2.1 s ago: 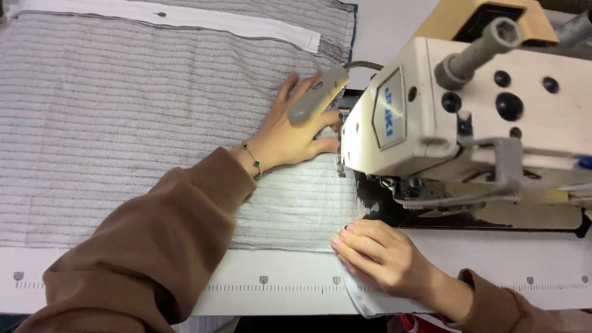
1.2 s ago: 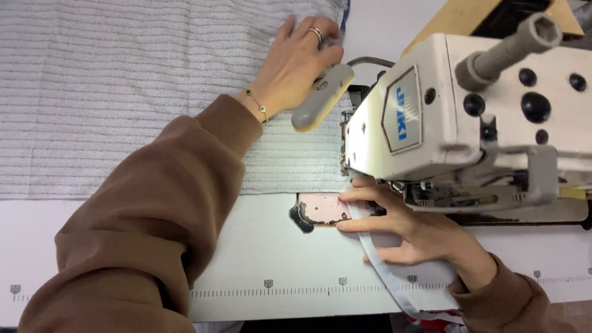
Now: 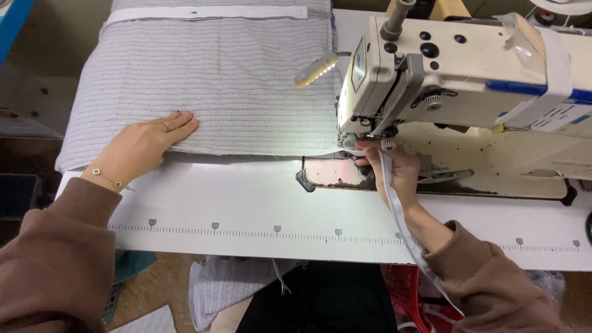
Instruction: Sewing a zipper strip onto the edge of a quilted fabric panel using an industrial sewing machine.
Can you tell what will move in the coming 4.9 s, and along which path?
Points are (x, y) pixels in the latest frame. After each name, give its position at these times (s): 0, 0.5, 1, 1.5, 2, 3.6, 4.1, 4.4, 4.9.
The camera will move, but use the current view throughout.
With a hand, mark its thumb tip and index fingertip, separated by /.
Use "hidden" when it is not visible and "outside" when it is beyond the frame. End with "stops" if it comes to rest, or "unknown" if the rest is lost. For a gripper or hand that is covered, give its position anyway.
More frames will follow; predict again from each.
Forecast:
grey striped quilted fabric panel: (213, 79) (209, 81) (208, 201) (229, 168) (235, 173) (234, 180) (228, 184) (229, 180) (240, 174)
long white zipper strip: (400, 217) (399, 220) (398, 218) (367, 218) (363, 225) (367, 228) stops
left hand: (149, 139)/(196, 122) (161, 145)/(191, 131) (339, 257)/(310, 225) (340, 155)/(330, 159) (346, 170)/(342, 172) (330, 162)/(338, 149) (327, 163)/(335, 151) (327, 163)/(334, 150) (335, 155)/(340, 145)
right hand: (368, 149)/(360, 152) (363, 152)/(358, 148) (370, 147)/(357, 146) (343, 186)/(342, 183) (355, 185)/(346, 186) unknown

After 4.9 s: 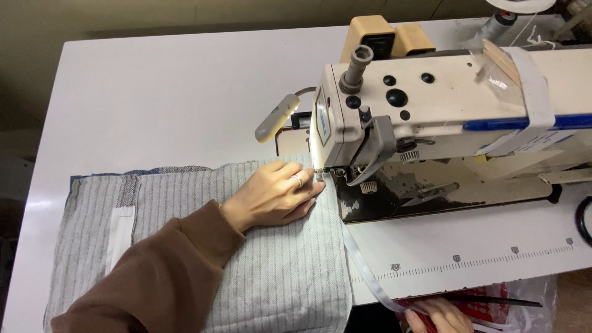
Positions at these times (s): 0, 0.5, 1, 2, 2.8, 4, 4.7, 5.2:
grey striped quilted fabric panel: (213, 240) (213, 272) (215, 295) (221, 304) (222, 332) (222, 320) (228, 317) (262, 272)
long white zipper strip: (364, 269) outside (348, 290) outside outside outside outside outside
left hand: (314, 199)/(319, 186) outside outside outside outside outside (185, 185)/(186, 173) (318, 160)/(308, 150)
right hand: (424, 296)/(434, 285) outside (320, 330)/outside outside outside outside outside unknown

